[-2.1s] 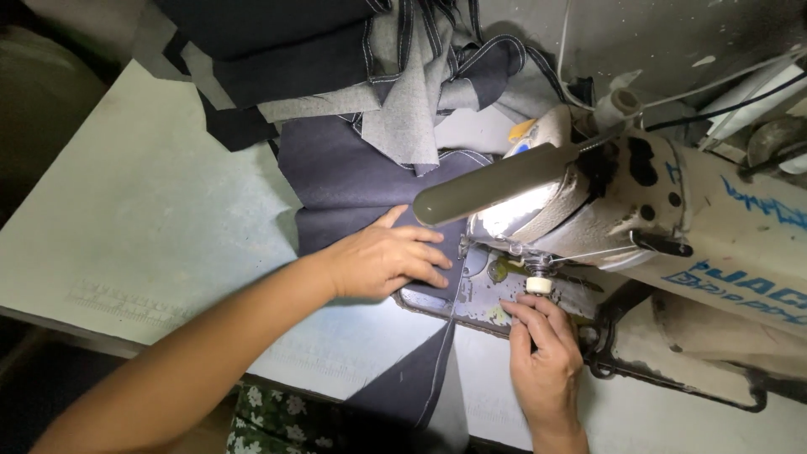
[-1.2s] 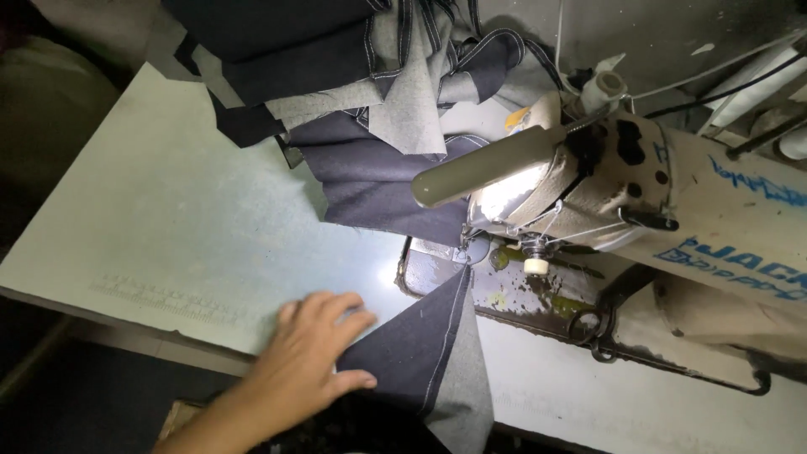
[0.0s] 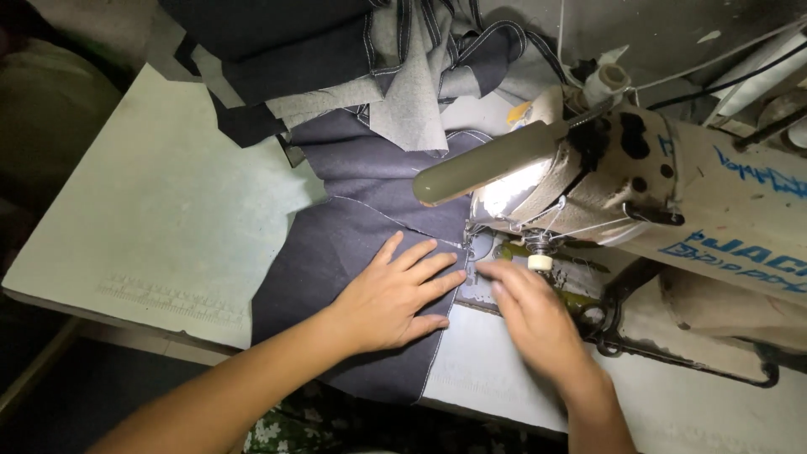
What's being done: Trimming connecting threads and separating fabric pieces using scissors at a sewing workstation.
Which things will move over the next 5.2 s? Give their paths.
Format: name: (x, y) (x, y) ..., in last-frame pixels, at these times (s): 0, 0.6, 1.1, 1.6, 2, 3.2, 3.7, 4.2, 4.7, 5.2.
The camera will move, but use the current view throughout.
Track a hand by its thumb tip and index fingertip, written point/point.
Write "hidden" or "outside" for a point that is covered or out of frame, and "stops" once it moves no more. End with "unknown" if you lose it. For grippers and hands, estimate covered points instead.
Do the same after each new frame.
dark denim pocket piece: (347, 296) (348, 281) (352, 297) (360, 274) (369, 235) (385, 192) stops
dark denim pocket piece: hidden hidden hidden (415, 377) (415, 377) (415, 377) (404, 353) (347, 297) stops
left hand: (450, 325)/(463, 275) (447, 319)/(464, 270) (452, 304)/(463, 251) (430, 312)/(452, 280) (408, 288)/(443, 299) (414, 220)/(422, 222) (352, 329)/(364, 310) (429, 277)/(430, 268) (435, 301)/(451, 261) (443, 320)/(463, 263)
right hand: (497, 286)/(479, 267) (500, 266)/(465, 263) (509, 272)/(478, 249) (529, 277)/(511, 261) (529, 276)/(513, 259) (464, 338)/(455, 326) unknown

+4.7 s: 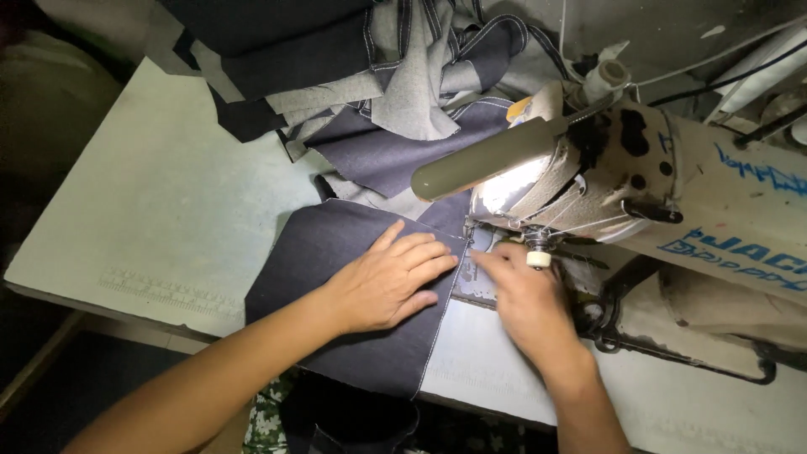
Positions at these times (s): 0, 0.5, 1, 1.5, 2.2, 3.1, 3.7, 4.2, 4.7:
dark denim pocket piece: (347, 290) (349, 292) (357, 295) (356, 292) (362, 289) (367, 258) (366, 213) (360, 184) (360, 184)
dark denim pocket piece: hidden hidden hidden hidden hidden (415, 371) (440, 360) (433, 349) (366, 237)
left hand: (436, 300)/(452, 260) (444, 319)/(464, 262) (451, 306)/(468, 247) (449, 306)/(466, 252) (449, 299)/(452, 242) (418, 305)/(440, 306) (437, 240)/(451, 242) (409, 326)/(406, 278) (409, 361)/(424, 361)
right hand: (502, 274)/(468, 255) (512, 265)/(472, 250) (516, 255)/(479, 241) (512, 255)/(476, 241) (508, 254)/(482, 237) (469, 336)/(449, 315) (487, 284)/(461, 258) (506, 321)/(483, 291) (468, 381)/(404, 342)

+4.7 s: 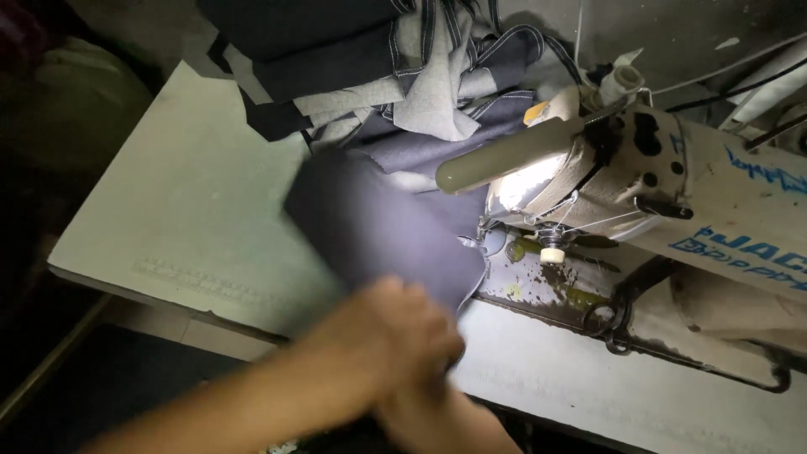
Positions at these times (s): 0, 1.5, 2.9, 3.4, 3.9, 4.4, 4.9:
metal scissors: (617, 305) (617, 305) (617, 305) (601, 294) (609, 325) (596, 385) (515, 383)
dark denim pocket piece: (385, 233) (383, 271) (394, 211) (390, 201) (368, 221) (365, 249) (362, 276)
left hand: (426, 351)/(440, 351) (450, 330)/(470, 292) (436, 235)/(468, 250) (466, 214)/(463, 209) (469, 222)/(469, 192) (449, 234)/(438, 215) (426, 235)/(423, 230)
right hand: (479, 379)/(418, 336) (452, 347)/(457, 341) (507, 277)/(478, 257) (593, 284)/(602, 283) (596, 339)/(636, 315) (602, 395)/(621, 365) (514, 418)/(509, 426)

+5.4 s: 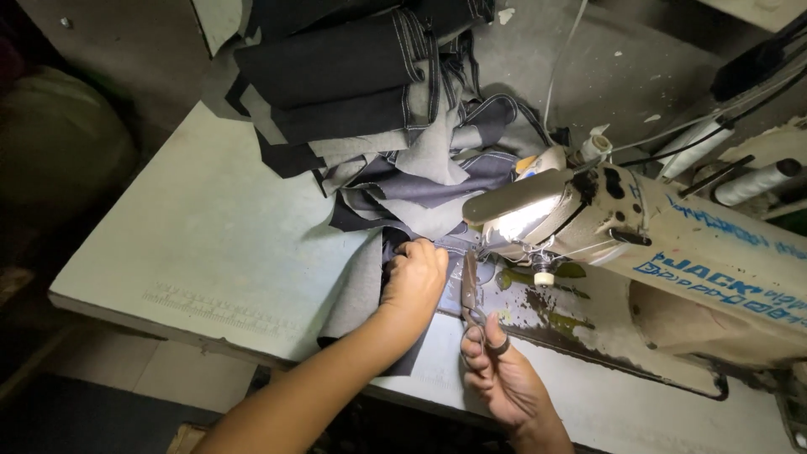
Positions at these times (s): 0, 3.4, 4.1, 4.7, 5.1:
metal scissors: (473, 306) (504, 421) (457, 403) (448, 423) (424, 406)
dark denim pocket piece: (368, 217) (387, 281) (380, 288) (316, 401) outside
dark denim pocket piece: (372, 296) (275, 323) (292, 335) outside outside
left hand: (423, 263)/(425, 262) (409, 378)/(425, 321) (409, 370)/(406, 357) outside outside
right hand: (492, 314)/(474, 337) outside (480, 450)/(492, 438) outside (431, 422)/(431, 448)

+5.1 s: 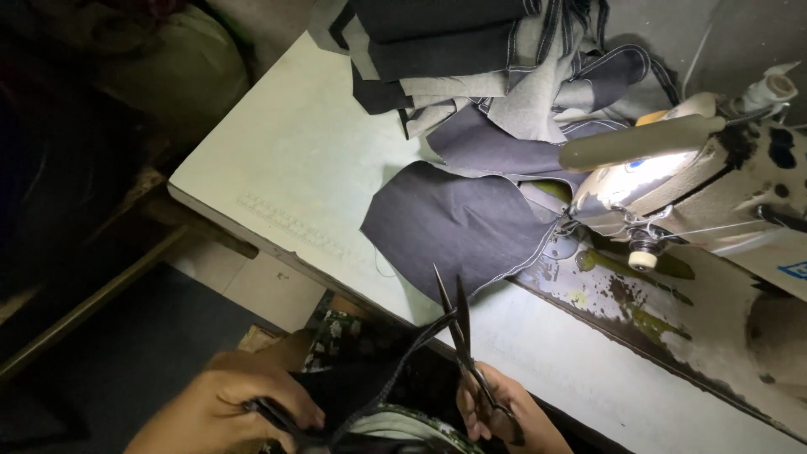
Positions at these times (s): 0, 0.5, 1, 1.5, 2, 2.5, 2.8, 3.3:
metal scissors: (465, 356) (484, 367) (498, 293) (505, 265) (509, 270) (513, 274) (508, 287) (519, 305)
dark denim pocket piece: (359, 378) (329, 318) (432, 285) (432, 285) (434, 216) (443, 216) (440, 223) (432, 234)
dark denim pocket piece: (271, 416) (232, 321) (358, 291) (337, 298) (411, 299) (405, 303) (403, 303) (407, 292)
left hand: (297, 428)/(308, 433) (216, 258)/(226, 242) (344, 212)/(349, 202) (329, 261)/(339, 256) (384, 235)/(367, 192) (378, 238)/(374, 204) (376, 237)/(377, 229) (360, 250)/(353, 220)
right hand: (470, 380)/(465, 404) (479, 420)/(490, 415) (512, 324)/(490, 347) (506, 290)/(493, 311) (512, 294)/(487, 310) (546, 317)/(501, 325) (531, 334)/(500, 342) (537, 355)/(512, 363)

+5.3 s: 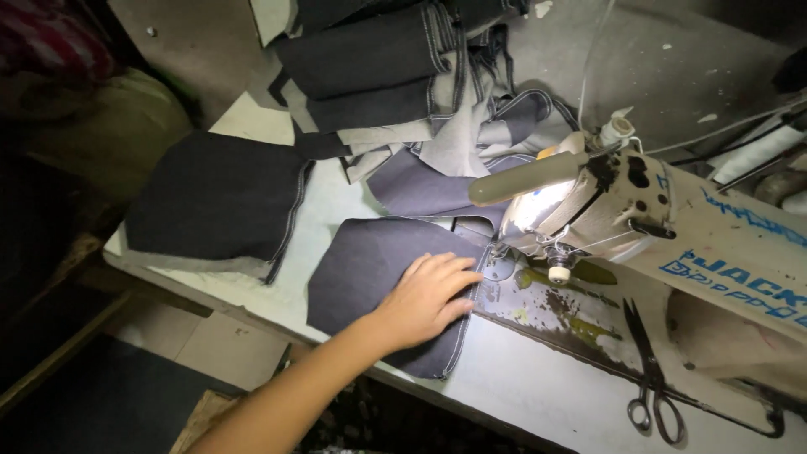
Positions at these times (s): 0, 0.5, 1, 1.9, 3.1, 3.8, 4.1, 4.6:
metal scissors: (651, 372) (651, 372) (647, 362) (635, 425) (547, 382) (432, 386) (459, 389) (542, 351)
dark denim pocket piece: (422, 189) (422, 189) (422, 189) (431, 240) (379, 280) (347, 393) (288, 443) (202, 127)
dark denim pocket piece: (385, 284) (388, 281) (370, 286) (352, 300) (380, 375) hidden hidden hidden
left hand: (474, 305)/(478, 277) (475, 307)/(480, 270) (456, 326)/(464, 284) (431, 366)/(433, 355) (400, 369)/(410, 365) outside (169, 411)/(213, 396) (238, 222)/(254, 208)

